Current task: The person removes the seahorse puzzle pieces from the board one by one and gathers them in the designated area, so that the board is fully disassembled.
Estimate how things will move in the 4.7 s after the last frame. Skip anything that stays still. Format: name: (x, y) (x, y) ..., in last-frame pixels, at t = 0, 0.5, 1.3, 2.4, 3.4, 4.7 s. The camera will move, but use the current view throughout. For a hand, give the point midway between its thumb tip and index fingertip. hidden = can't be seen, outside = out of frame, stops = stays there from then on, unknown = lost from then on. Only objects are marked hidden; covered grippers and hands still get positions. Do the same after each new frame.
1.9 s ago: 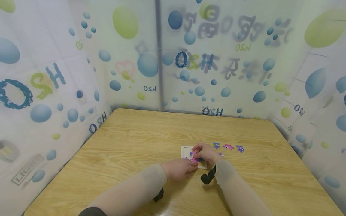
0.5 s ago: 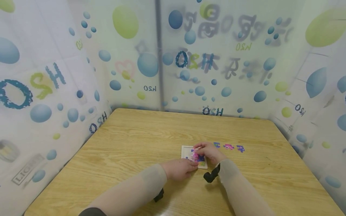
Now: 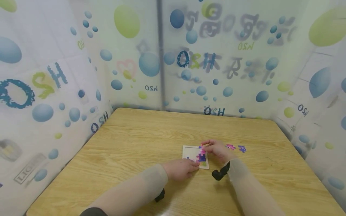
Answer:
pink center puzzle piece: (202, 151) (219, 152) (232, 156) stops
right hand: (199, 146) (216, 148) (230, 153) (227, 151) (201, 151) (198, 157)

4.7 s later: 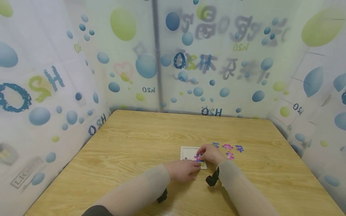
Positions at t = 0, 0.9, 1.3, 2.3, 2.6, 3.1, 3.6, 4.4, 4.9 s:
blue and magenta puzzle piece: (199, 158) (199, 158) (199, 158) (199, 158) (200, 156) (215, 155) (233, 155) (242, 158) (242, 158)
right hand: (196, 157) (196, 157) (197, 156) (197, 155) (198, 154) (212, 154) (232, 154) (241, 156) (240, 156)

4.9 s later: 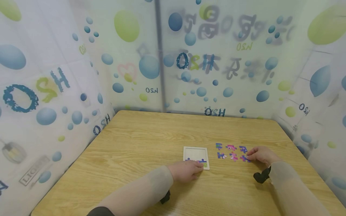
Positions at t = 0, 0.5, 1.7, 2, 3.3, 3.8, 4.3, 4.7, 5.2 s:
left hand: (198, 173) (198, 173) (198, 173) (198, 173) (181, 174) stops
right hand: (244, 157) (239, 153) (199, 160) (199, 161) (199, 160) (190, 157) (185, 161) stops

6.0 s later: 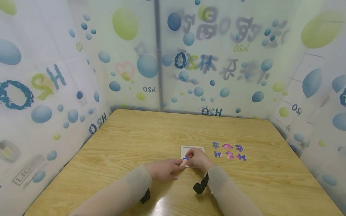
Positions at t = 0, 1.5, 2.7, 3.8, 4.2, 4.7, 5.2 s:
peach and blue corner puzzle piece: (185, 161) (185, 161) (185, 160) (187, 159) (191, 158) (208, 158) (219, 164)
right hand: (183, 161) (183, 159) (183, 158) (185, 156) (189, 154) (206, 155) (216, 161)

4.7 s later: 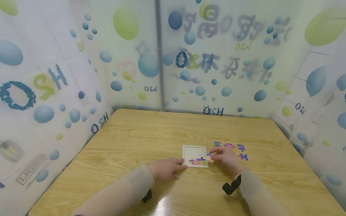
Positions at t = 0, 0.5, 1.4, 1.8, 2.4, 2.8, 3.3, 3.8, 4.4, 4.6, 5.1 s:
peach and blue corner puzzle piece: (209, 158) (220, 164) stops
right hand: (207, 155) (218, 160) (221, 163) (214, 158) (194, 155) (190, 160) stops

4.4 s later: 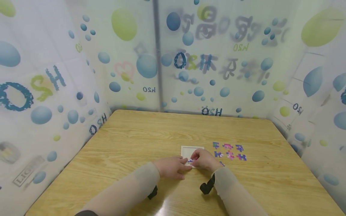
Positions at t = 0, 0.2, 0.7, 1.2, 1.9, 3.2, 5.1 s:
pink and blue edge puzzle piece: (191, 162) (191, 162) (192, 162) (192, 161) (191, 161) (198, 158) (232, 167)
right hand: (189, 162) (189, 163) (189, 162) (189, 162) (187, 160) (196, 156) (232, 166)

